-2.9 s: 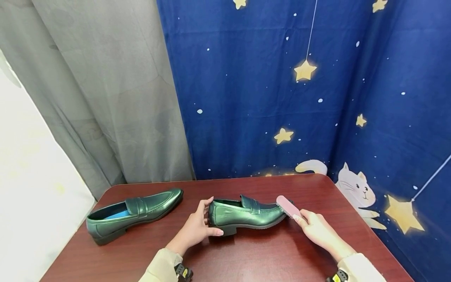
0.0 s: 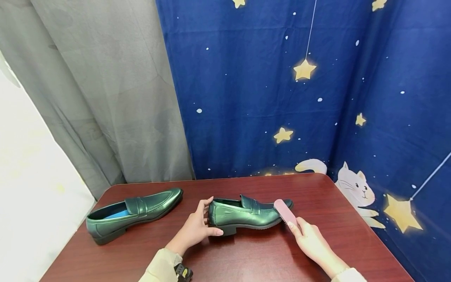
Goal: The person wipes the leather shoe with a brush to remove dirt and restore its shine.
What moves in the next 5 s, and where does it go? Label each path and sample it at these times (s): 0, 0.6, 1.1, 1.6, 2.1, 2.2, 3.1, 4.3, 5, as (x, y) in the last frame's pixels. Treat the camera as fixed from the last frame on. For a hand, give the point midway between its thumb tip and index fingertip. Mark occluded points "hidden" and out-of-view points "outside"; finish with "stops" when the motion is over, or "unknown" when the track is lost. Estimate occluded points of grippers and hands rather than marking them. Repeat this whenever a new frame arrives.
pink shoe brush: (285, 213) (278, 216) (272, 218) (267, 218) (259, 217) (258, 217) (245, 218) (232, 220) (246, 219)
right hand: (287, 226) (279, 230) (272, 231) (267, 231) (260, 232) (259, 232) (246, 234) (235, 234) (248, 233)

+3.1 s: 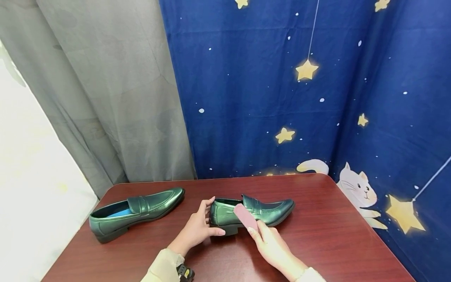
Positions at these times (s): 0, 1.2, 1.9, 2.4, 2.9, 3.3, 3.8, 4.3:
green leather loafer: (256, 214) (253, 218) (259, 218) (254, 227) stops
pink shoe brush: (247, 218) (234, 220) (248, 219) (259, 212) (264, 215) (272, 216) (279, 217) (287, 214)
left hand: (216, 214) (215, 210) (218, 218) (219, 226) (218, 227) (219, 227) (218, 218) (216, 212)
right hand: (248, 233) (236, 233) (250, 232) (259, 224) (265, 227) (272, 228) (281, 228) (289, 226)

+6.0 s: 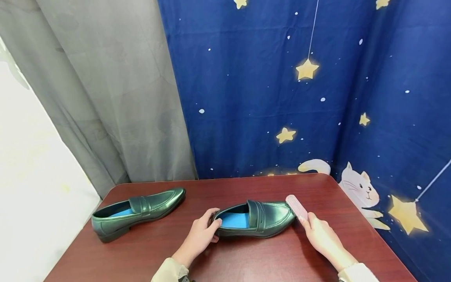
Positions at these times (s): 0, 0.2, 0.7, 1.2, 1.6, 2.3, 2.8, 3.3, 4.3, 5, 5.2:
pink shoe brush: (298, 209) (298, 208) (297, 205) (295, 203) (294, 204) (294, 205) (297, 203) (289, 203) (274, 203) (257, 206) (253, 207)
right hand: (301, 222) (301, 222) (300, 220) (297, 218) (296, 219) (296, 219) (298, 216) (291, 217) (276, 216) (260, 218) (256, 220)

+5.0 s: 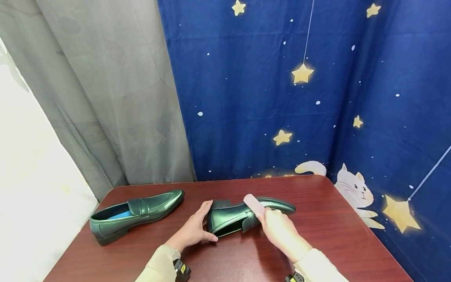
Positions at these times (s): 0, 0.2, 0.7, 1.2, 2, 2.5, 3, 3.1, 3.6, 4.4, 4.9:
pink shoe brush: (255, 207) (251, 208) (243, 211) (234, 215) (220, 219) (219, 220) (222, 219) (223, 218) (231, 214) (242, 209) (250, 206)
right hand: (258, 218) (255, 220) (245, 224) (237, 228) (223, 232) (223, 233) (226, 231) (226, 231) (234, 226) (245, 221) (255, 219)

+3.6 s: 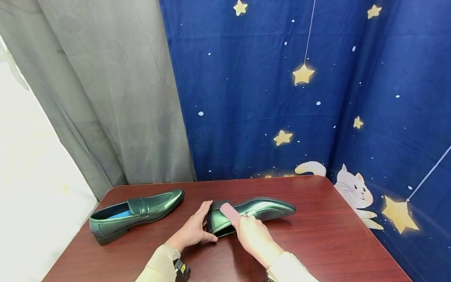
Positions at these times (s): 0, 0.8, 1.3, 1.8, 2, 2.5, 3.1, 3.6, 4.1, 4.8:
pink shoe brush: (231, 214) (243, 209) (250, 206) (265, 204) (271, 204) (282, 205) (289, 207) (292, 208) (292, 208) (284, 204)
right hand: (234, 226) (245, 221) (255, 219) (270, 217) (277, 217) (287, 220) (295, 222) (297, 224) (296, 224) (287, 220)

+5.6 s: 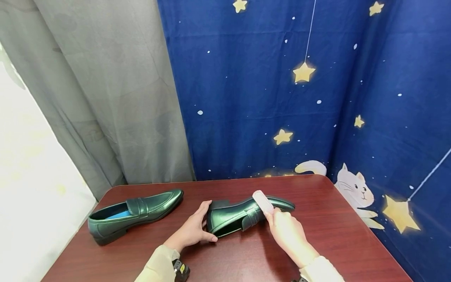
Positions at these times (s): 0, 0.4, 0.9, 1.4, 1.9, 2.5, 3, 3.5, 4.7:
pink shoe brush: (264, 204) (255, 205) (245, 208) (239, 210) (231, 213) (223, 216) (219, 219) (217, 220) (227, 215)
right hand: (268, 218) (260, 219) (249, 221) (242, 223) (234, 227) (227, 230) (223, 233) (221, 233) (231, 228)

